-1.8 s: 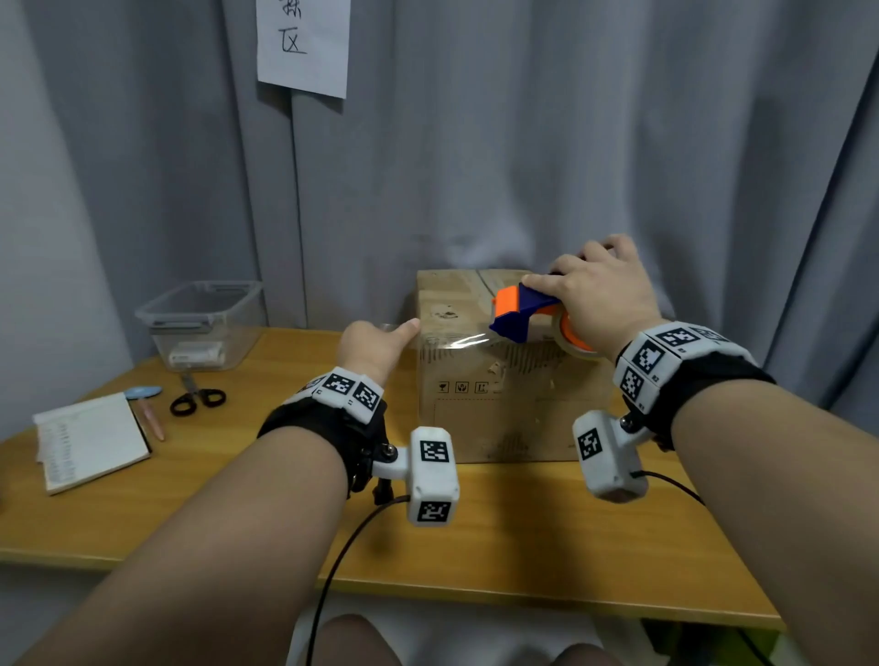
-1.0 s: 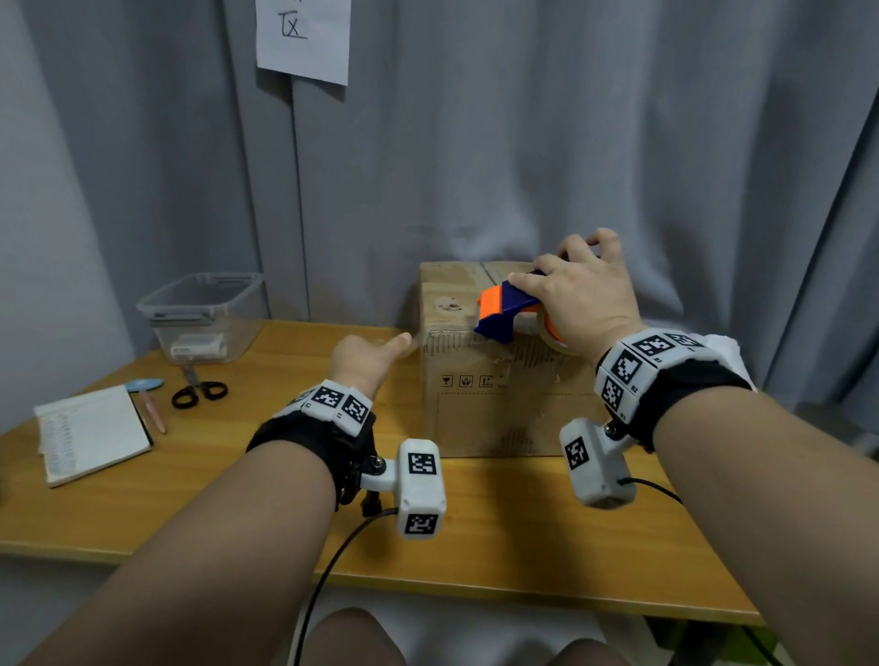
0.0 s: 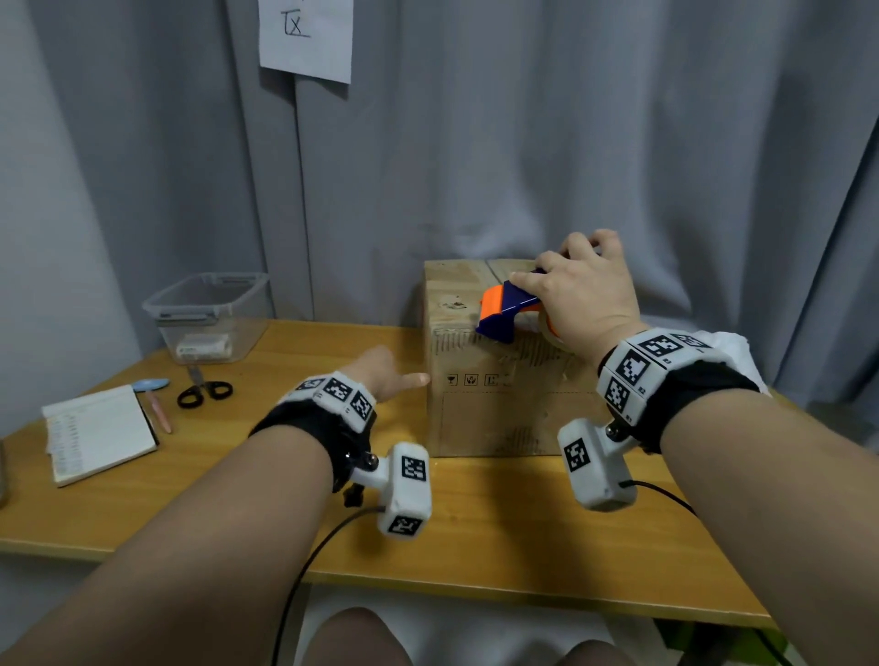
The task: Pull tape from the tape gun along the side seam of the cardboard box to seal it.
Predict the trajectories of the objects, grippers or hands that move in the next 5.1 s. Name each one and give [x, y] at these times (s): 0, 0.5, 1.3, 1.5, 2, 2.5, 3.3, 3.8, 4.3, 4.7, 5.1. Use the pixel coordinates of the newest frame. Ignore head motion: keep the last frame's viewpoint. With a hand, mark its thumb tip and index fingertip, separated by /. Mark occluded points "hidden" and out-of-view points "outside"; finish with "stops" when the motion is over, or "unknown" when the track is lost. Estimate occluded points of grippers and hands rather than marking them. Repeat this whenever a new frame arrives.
brown cardboard box: [512, 364] [512, 364] [512, 364] [512, 364] [517, 365] [486, 362] [481, 366] [480, 366] [479, 366] [456, 364] [456, 363]
orange and blue tape gun: [530, 312] [529, 312] [541, 309] [541, 310] [543, 309] [501, 308] [540, 310] [533, 314] [533, 310] [501, 303] [548, 320]
left hand: [431, 377]/[396, 377] [402, 285]/[424, 283] [425, 338]/[461, 316] [441, 350]/[459, 315] [451, 342]/[456, 311] [407, 338]/[419, 318] [417, 345]/[414, 317] [453, 355]/[445, 309] [451, 347]/[441, 335] [412, 334]/[403, 320] [422, 341]/[426, 305]
right hand: [510, 315]/[517, 276] [512, 317]/[518, 277] [541, 297]/[522, 263] [540, 300]/[522, 267] [538, 298]/[516, 256] [496, 283]/[451, 251] [529, 287]/[487, 264] [508, 300]/[476, 274] [517, 301]/[481, 270] [499, 271]/[445, 258] [538, 301]/[491, 274]

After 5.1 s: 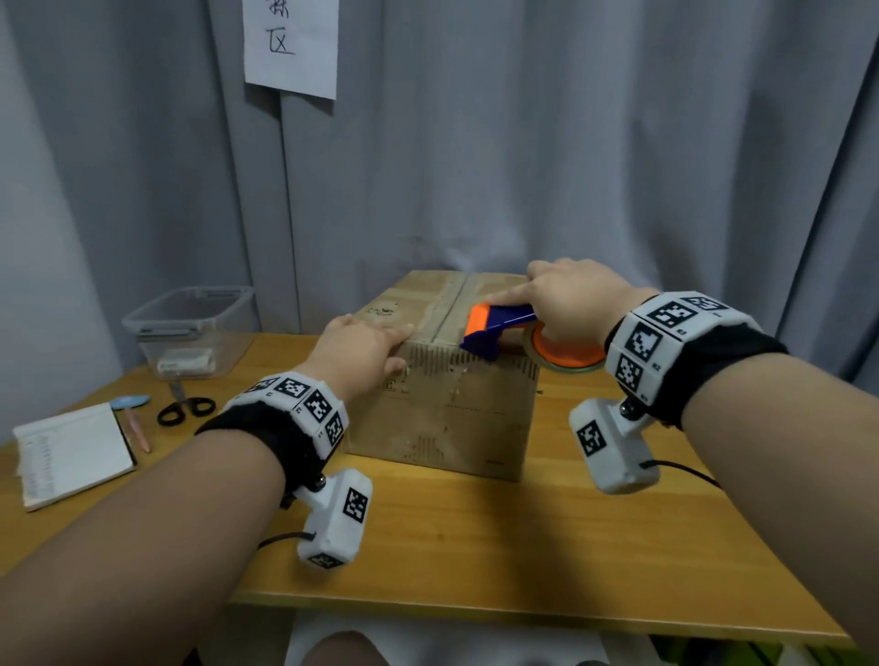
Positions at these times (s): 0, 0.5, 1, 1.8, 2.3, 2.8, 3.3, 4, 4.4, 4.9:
orange and blue tape gun: [532, 334] [536, 339] [549, 338] [604, 343] [620, 350] [639, 360] [632, 375] [695, 373] [721, 421] [657, 450]
left hand: [407, 355]/[411, 319] [458, 370]/[455, 327] [458, 368]/[454, 333] [460, 368]/[459, 326] [460, 370]/[463, 324] [480, 386]/[483, 330] [518, 369]/[506, 340] [537, 369]/[532, 329] [548, 378]/[527, 332] [547, 381]/[523, 335]
right hand: [521, 314]/[475, 289] [517, 318]/[478, 289] [533, 310]/[481, 284] [587, 322]/[533, 286] [618, 336]/[568, 294] [622, 344]/[572, 299] [623, 365]/[582, 314] [677, 374]/[632, 318] [691, 428]/[660, 366] [626, 418]/[581, 377]

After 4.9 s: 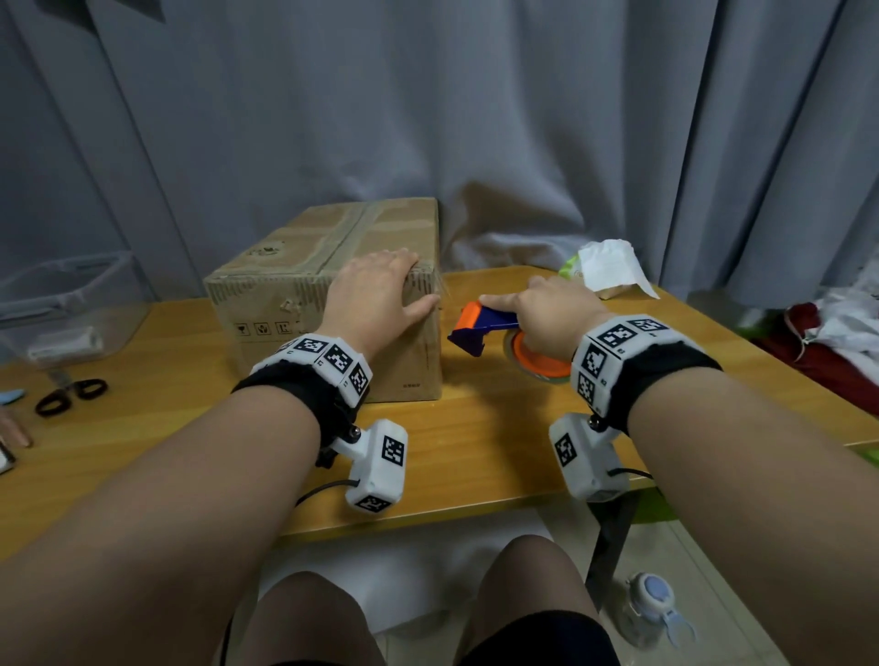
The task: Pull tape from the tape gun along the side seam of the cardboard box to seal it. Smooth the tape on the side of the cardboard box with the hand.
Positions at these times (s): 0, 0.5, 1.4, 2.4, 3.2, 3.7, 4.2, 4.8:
brown cardboard box: [336, 302] [335, 300] [335, 299] [360, 300] [376, 300] [383, 302] stops
orange and blue tape gun: [511, 334] [517, 321] [544, 368] [518, 376] stops
left hand: [438, 295]/[412, 253] [441, 294]/[414, 252] [461, 304]/[411, 273] [273, 302]/[266, 265] [278, 241]/[305, 277] [309, 272]/[323, 272] [311, 305]/[323, 268] [323, 303]/[316, 268]
right hand: [519, 318]/[475, 286] [528, 304]/[482, 284] [540, 358]/[565, 356] [338, 290]/[347, 262] [309, 293]/[316, 301] [328, 263]/[357, 280] [330, 290]/[343, 264] [355, 324]/[341, 251]

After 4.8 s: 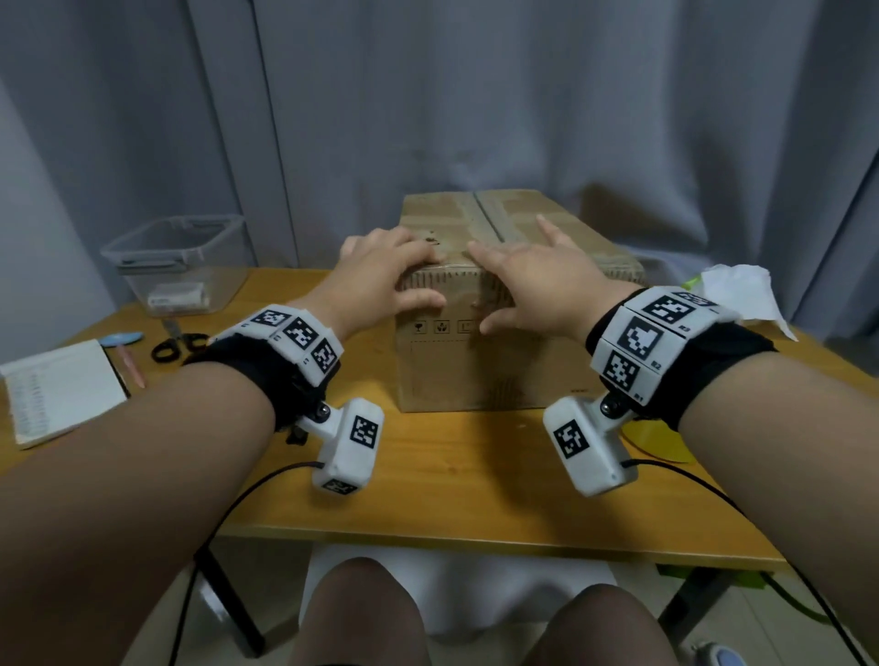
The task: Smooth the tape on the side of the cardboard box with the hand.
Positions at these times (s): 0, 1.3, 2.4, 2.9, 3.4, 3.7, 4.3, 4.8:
brown cardboard box: [508, 302] [498, 300] [453, 297] stops
left hand: [447, 295]/[441, 256] [555, 249]/[502, 257] [517, 256]/[469, 255] [563, 277]/[533, 260] [576, 276]/[536, 260] stops
right hand: [476, 322]/[470, 241] [608, 253]/[589, 232] [545, 308]/[549, 240] [559, 292]/[571, 284] [621, 280]/[618, 285] [612, 303]/[606, 292] [569, 305]/[571, 297] [614, 298]/[606, 288]

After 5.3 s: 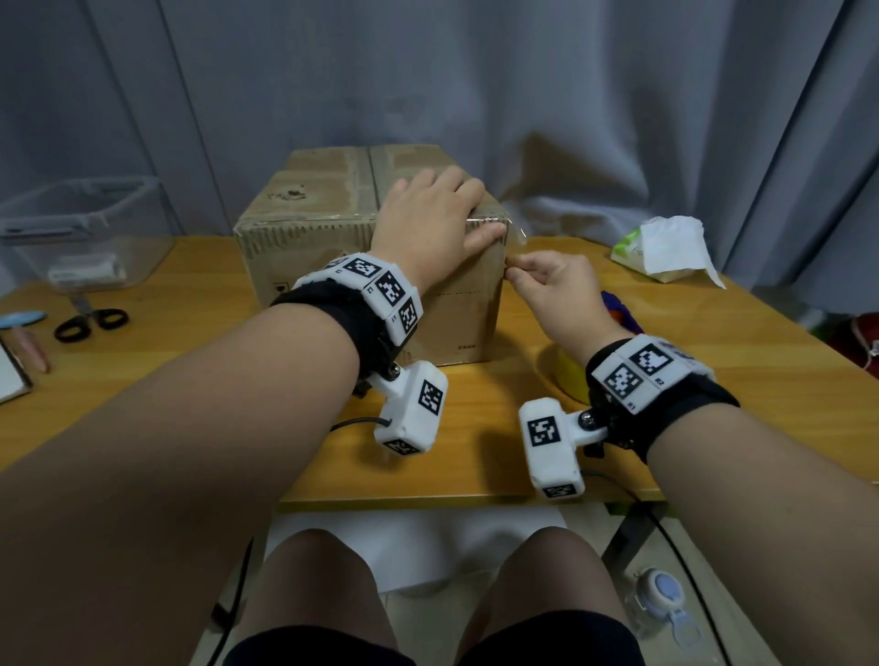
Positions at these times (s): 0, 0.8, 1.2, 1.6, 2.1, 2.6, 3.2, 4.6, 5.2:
brown cardboard box: [374, 257] [375, 258] [377, 259] [377, 260] [374, 259] [380, 262] [385, 268] [401, 248] [418, 259]
left hand: [500, 224]/[465, 208] [461, 232]/[434, 203] [461, 232]/[427, 210] [461, 231]/[431, 207] [449, 217]/[423, 219] [285, 223]/[278, 203] [250, 239]/[293, 207] [285, 189]/[257, 175] [254, 228]/[272, 201]
right hand: [511, 271]/[498, 256] [504, 232]/[502, 232] [491, 233]/[515, 228] [482, 292]/[507, 282] [453, 208]/[447, 188] [457, 209]/[453, 190] [383, 202]/[379, 213] [440, 180]/[472, 202] [412, 196]/[416, 192]

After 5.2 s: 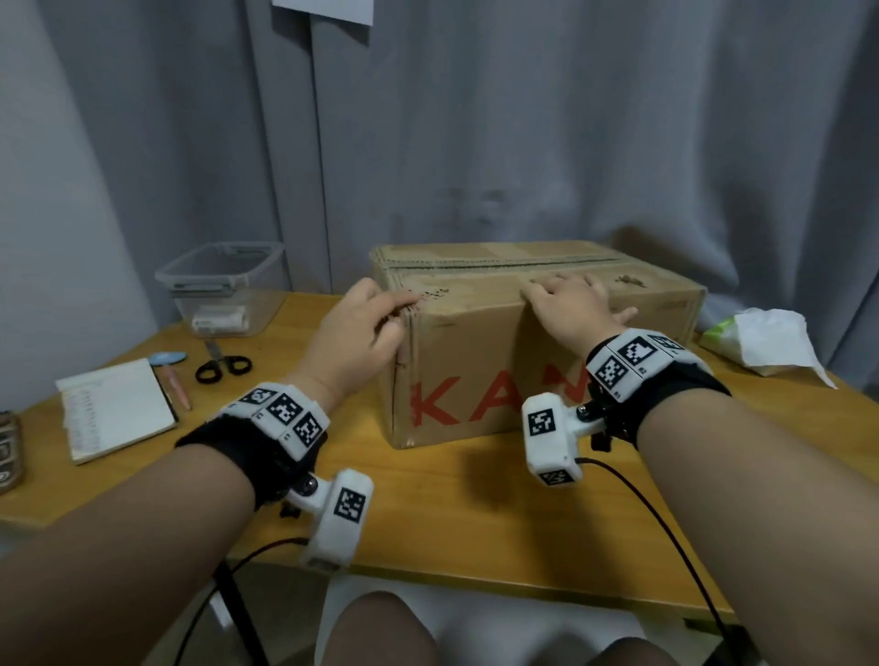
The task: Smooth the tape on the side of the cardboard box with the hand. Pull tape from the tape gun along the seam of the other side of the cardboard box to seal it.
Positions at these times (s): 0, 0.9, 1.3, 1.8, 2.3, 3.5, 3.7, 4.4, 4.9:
brown cardboard box: [525, 339] [462, 355] [511, 338] [518, 336] [525, 344] stops
orange and blue tape gun: [769, 474] [769, 474] [769, 474] [815, 461] [870, 162] [560, 181] [538, 207] [595, 255] [567, 266]
left hand: [401, 309]/[414, 285] [590, 373]/[541, 330] [636, 324]/[616, 298] [628, 325]/[618, 293] [586, 219]/[559, 228] [465, 182]/[459, 196] [434, 228]/[440, 240] [420, 268]/[411, 284] [403, 280]/[390, 301]
right hand: [530, 285]/[528, 279] [561, 300]/[539, 293] [686, 394]/[705, 359] [698, 441]/[704, 433] [723, 230]/[740, 185] [555, 221]/[508, 116] [528, 211]/[459, 154] [564, 246]/[500, 215] [530, 253]/[470, 228]

